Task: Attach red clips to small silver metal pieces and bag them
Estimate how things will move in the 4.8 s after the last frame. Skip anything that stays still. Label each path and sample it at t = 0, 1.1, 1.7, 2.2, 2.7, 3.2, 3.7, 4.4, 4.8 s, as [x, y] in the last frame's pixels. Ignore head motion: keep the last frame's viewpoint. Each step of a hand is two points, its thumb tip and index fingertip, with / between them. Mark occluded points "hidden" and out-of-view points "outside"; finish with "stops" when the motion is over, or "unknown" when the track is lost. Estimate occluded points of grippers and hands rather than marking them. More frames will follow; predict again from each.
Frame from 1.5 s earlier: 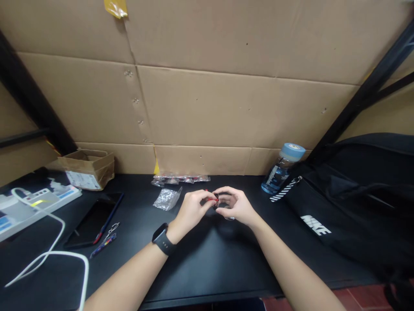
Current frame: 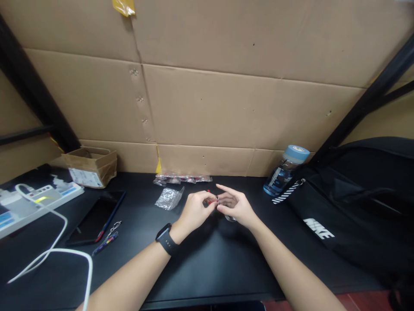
left hand: [215, 203]/[219, 203] [218, 199]/[219, 199] [218, 200]/[221, 200] [214, 202]/[219, 204] [214, 198]/[218, 197] [214, 198]/[218, 199] [214, 199]/[217, 200] [218, 206]/[220, 192] [217, 207]/[221, 192]
right hand: [218, 210]/[216, 187] [220, 212]/[219, 191] [222, 211]/[222, 190] [218, 213]/[219, 192] [218, 207]/[220, 191] [217, 208]/[219, 193] [216, 209]/[218, 194] [219, 199]/[218, 196] [219, 198]/[219, 202]

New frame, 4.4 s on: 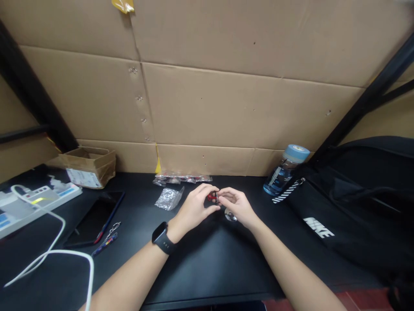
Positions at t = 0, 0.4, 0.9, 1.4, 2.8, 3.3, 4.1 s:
small black and silver round piece: [217, 198] [218, 199] [216, 205] [219, 206] [234, 198] [233, 196] [224, 203]
small red clip: [212, 197] [213, 199] hidden hidden hidden [196, 215] [218, 203]
left hand: [219, 206]/[221, 192] [217, 207]/[221, 192] [214, 204]/[215, 206] [218, 205]/[218, 209] [202, 213]/[200, 214] [194, 217]/[197, 213] [221, 205]/[222, 205]
right hand: [220, 199]/[218, 196] [220, 198]/[220, 202] [218, 203]/[218, 205] [221, 204]/[221, 206] [234, 209]/[229, 194] [237, 207]/[232, 190] [226, 216]/[222, 196]

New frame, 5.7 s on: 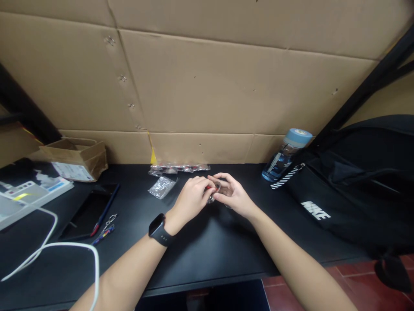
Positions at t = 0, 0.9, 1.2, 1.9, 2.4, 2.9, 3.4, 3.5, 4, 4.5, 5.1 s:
left hand: [214, 189]/[214, 192] [212, 187]/[215, 187] [212, 188]/[217, 187] [213, 189]/[217, 188] [215, 190]/[217, 189] [215, 190]/[217, 189] [212, 188]/[214, 189] [213, 187]/[216, 188] [212, 187]/[214, 189] [216, 193]/[220, 181] [215, 194]/[218, 181]
right hand: [215, 197]/[216, 179] [215, 192]/[213, 171] [217, 192]/[215, 171] [218, 192]/[214, 174] [219, 195]/[220, 177] [222, 196]/[219, 175] [217, 195]/[218, 178] [217, 194]/[219, 177] [217, 194]/[219, 177] [219, 190]/[220, 188] [219, 187]/[219, 188]

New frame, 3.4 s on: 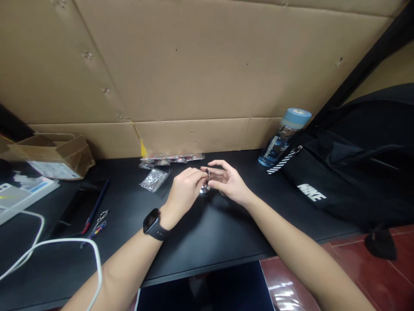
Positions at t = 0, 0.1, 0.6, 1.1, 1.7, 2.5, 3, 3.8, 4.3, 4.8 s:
left hand: [206, 177]/[208, 178] [206, 177]/[209, 177] [205, 176]/[208, 178] [210, 183]/[213, 169] [209, 183]/[211, 169] [207, 175]/[210, 172] [211, 178]/[206, 172] [208, 196]/[209, 186] [203, 190]/[205, 190] [204, 185]/[207, 186]
right hand: [210, 185]/[211, 167] [210, 184]/[212, 166] [210, 184]/[212, 166] [211, 179]/[214, 176] [212, 176]/[213, 177] [208, 184]/[210, 173] [206, 191]/[207, 179] [217, 182]/[214, 173] [214, 187]/[211, 178] [213, 188]/[210, 181]

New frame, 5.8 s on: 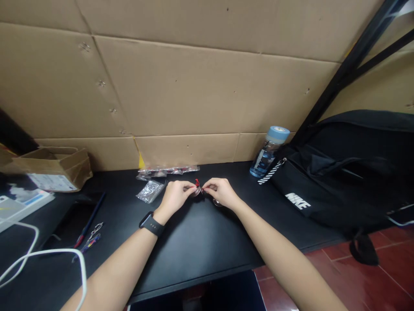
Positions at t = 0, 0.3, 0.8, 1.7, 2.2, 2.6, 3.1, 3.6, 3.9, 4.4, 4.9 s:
small black and silver round piece: [201, 190] [199, 188] [196, 193] [198, 193] [198, 197] [199, 208] [197, 211] [191, 211] [187, 212] hidden hidden
small red clip: [200, 185] [197, 183] [199, 198] [194, 193] [194, 198] [201, 205] [196, 209] [190, 208] hidden hidden hidden
silver metal disc: [198, 191] [196, 189] [193, 193] hidden hidden [198, 211] [195, 215] [189, 214] [185, 214] hidden hidden
small clear plastic bag: [150, 192] [150, 192] [150, 192] [150, 192] [178, 201] [184, 205] [184, 207] [182, 208] [182, 209] stops
left hand: [197, 188]/[198, 190] [198, 185]/[197, 186] [191, 190]/[193, 186] [174, 176]/[177, 175] [176, 209]/[180, 197] [186, 216]/[188, 197] [188, 222]/[191, 196] [188, 222]/[187, 192] [188, 223]/[187, 191] [187, 222]/[187, 188] [187, 226]/[186, 188]
right hand: [205, 190]/[202, 190] [201, 191]/[200, 187] [195, 201]/[192, 190] [195, 199]/[189, 187] [198, 203]/[189, 192] [199, 216]/[195, 208] [196, 219]/[197, 215] [189, 220]/[188, 214] [188, 214]/[184, 211] [187, 211]/[184, 214] [186, 207]/[188, 209]

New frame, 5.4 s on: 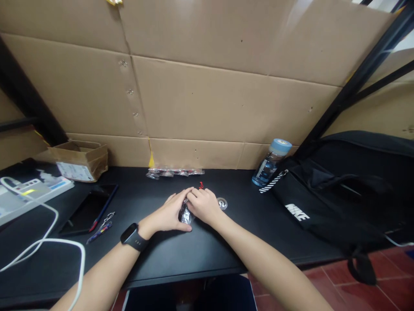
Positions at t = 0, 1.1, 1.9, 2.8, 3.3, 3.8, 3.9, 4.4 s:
small clear plastic bag: [186, 213] [184, 200] [187, 199] [166, 192] [157, 186] stops
left hand: [190, 229]/[193, 187] [174, 213]/[182, 203] [181, 197]/[176, 209] [153, 197]/[167, 191] [159, 193]/[166, 186] [169, 200]/[168, 202] [168, 199]/[167, 202] [171, 196]/[162, 206]
right hand: [190, 201]/[189, 199] [192, 208]/[193, 208] [195, 200]/[194, 193] [203, 194]/[198, 188] [203, 198]/[199, 192] [215, 201]/[212, 199] [214, 201]/[209, 199] [203, 201]/[202, 201]

